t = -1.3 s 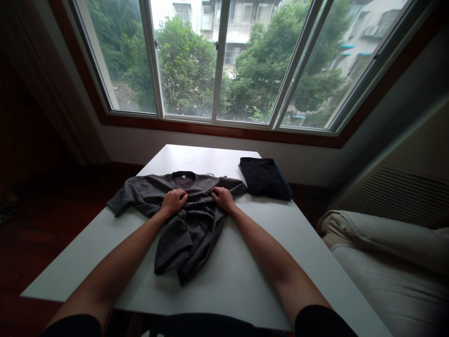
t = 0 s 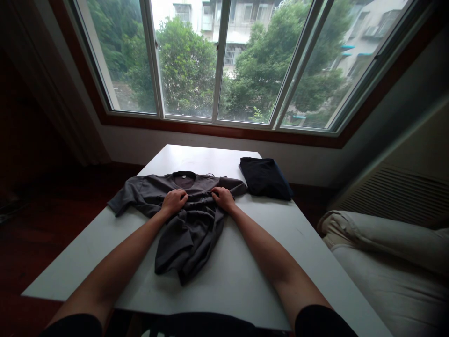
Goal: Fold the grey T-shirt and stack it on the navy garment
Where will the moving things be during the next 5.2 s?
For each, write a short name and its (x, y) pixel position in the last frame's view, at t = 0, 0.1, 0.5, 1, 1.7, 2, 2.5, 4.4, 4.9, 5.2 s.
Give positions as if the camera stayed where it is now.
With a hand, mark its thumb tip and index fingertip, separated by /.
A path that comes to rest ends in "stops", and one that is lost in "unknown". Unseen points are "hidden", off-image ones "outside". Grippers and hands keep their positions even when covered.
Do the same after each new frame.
grey T-shirt: (188, 213) (188, 213) (188, 213) (188, 213) (188, 213) (188, 219) (187, 241) (178, 86) (184, 154) (185, 175)
left hand: (187, 195)/(187, 198) (188, 195)/(187, 198) (188, 195)/(187, 199) (188, 195)/(187, 199) (189, 197)/(187, 200) (191, 204)/(185, 208) (174, 188)/(174, 185) unknown
right hand: (212, 194)/(211, 193) (212, 194)/(211, 193) (213, 195)/(211, 193) (212, 194)/(211, 193) (212, 195)/(211, 194) (209, 201)/(209, 202) (216, 192)/(216, 190) unknown

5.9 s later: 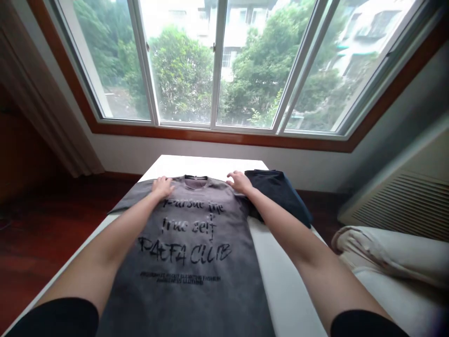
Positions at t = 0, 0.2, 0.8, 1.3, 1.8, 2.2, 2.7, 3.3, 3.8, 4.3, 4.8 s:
left hand: (173, 186)/(170, 181) (178, 195)/(174, 189) (175, 189)/(169, 184) (191, 199)/(190, 193) (240, 207)/(238, 198) (241, 202)/(240, 194) (243, 203)/(242, 192) (217, 188)/(215, 186) (213, 198)/(214, 194) (230, 221)/(231, 210) (248, 249)/(252, 231)
right hand: (227, 181)/(227, 177) (214, 195)/(215, 189) (210, 190)/(214, 183) (242, 194)/(243, 183) (253, 192)/(256, 192) (258, 185)/(258, 186) (239, 175)/(242, 173) (232, 179)/(231, 181) (229, 194)/(231, 188) (228, 191)/(229, 186) (230, 186)/(229, 179)

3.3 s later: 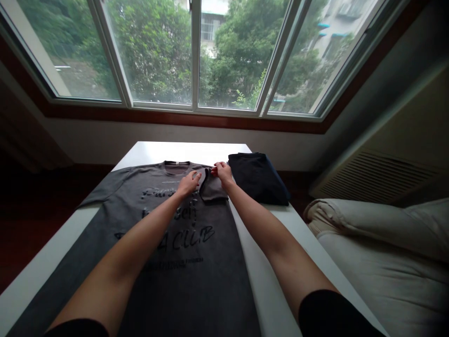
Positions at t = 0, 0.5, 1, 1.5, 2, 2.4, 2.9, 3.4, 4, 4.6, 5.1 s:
grey T-shirt: (168, 234) (168, 235) (168, 238) (168, 235) (169, 234) (175, 235) (176, 234) (175, 239) (172, 240) (175, 245) (179, 244)
left hand: (200, 175)/(198, 173) (196, 185)/(198, 181) (214, 207)/(215, 196) (231, 233)/(236, 215) (241, 230)/(240, 228) (249, 271)/(253, 248) outside outside outside outside (170, 209)/(172, 205)
right hand: (216, 163)/(214, 166) (213, 180)/(215, 174) (212, 177)/(213, 171) (214, 172)/(213, 164) (218, 171)/(213, 169) (222, 169)/(218, 166) (223, 171)/(218, 165) (220, 173)/(219, 169) (218, 175)/(219, 168) (226, 174)/(224, 165) (207, 181)/(209, 176)

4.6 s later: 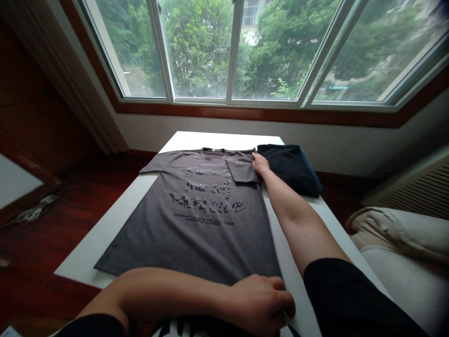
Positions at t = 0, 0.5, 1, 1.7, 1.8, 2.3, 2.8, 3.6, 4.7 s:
grey T-shirt: (205, 208) (207, 212) (209, 209) (213, 204) (213, 204) stops
left hand: (288, 329)/(294, 320) (203, 182)/(204, 180) (200, 170)/(195, 163) unknown
right hand: (253, 161)/(252, 154) (234, 166)/(237, 162) (231, 165)/(235, 160) (231, 160)/(235, 155) (231, 159)/(235, 155) (231, 159)/(235, 155) (232, 159)/(235, 155) (232, 159)/(235, 155) (236, 158)/(240, 154)

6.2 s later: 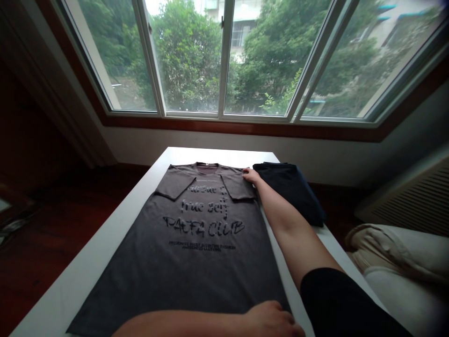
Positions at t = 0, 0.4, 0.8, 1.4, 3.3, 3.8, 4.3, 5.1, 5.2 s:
grey T-shirt: (201, 230) (200, 230) (186, 230) (181, 230) (187, 235) (189, 235) (210, 235) stops
left hand: outside outside (217, 335)/(231, 336) (220, 323)/(232, 307) unknown
right hand: (244, 177)/(243, 171) (234, 170)/(234, 166) (212, 159)/(214, 157) (199, 179)/(201, 173) (219, 176)/(216, 172) (221, 171)/(218, 166) (238, 174)/(239, 170) (132, 294)/(126, 272) (115, 315)/(123, 294)

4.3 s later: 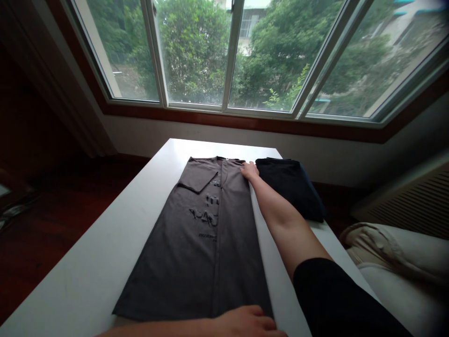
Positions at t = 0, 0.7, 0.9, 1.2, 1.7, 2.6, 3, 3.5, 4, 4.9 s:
grey T-shirt: (212, 225) (211, 227) (211, 227) (213, 223) (218, 225) (223, 232) (220, 230) (222, 231) (225, 237) (224, 254)
left hand: outside (168, 176)/(170, 176) (175, 174)/(176, 174) (193, 168)/(192, 167) unknown
right hand: (241, 168)/(242, 164) (136, 276)/(129, 256) (119, 295)/(126, 276) (140, 283)/(148, 279) (174, 301)/(180, 291) (206, 319)/(205, 299) (210, 332)/(211, 317) (208, 311)/(201, 277) outside outside/(247, 332)

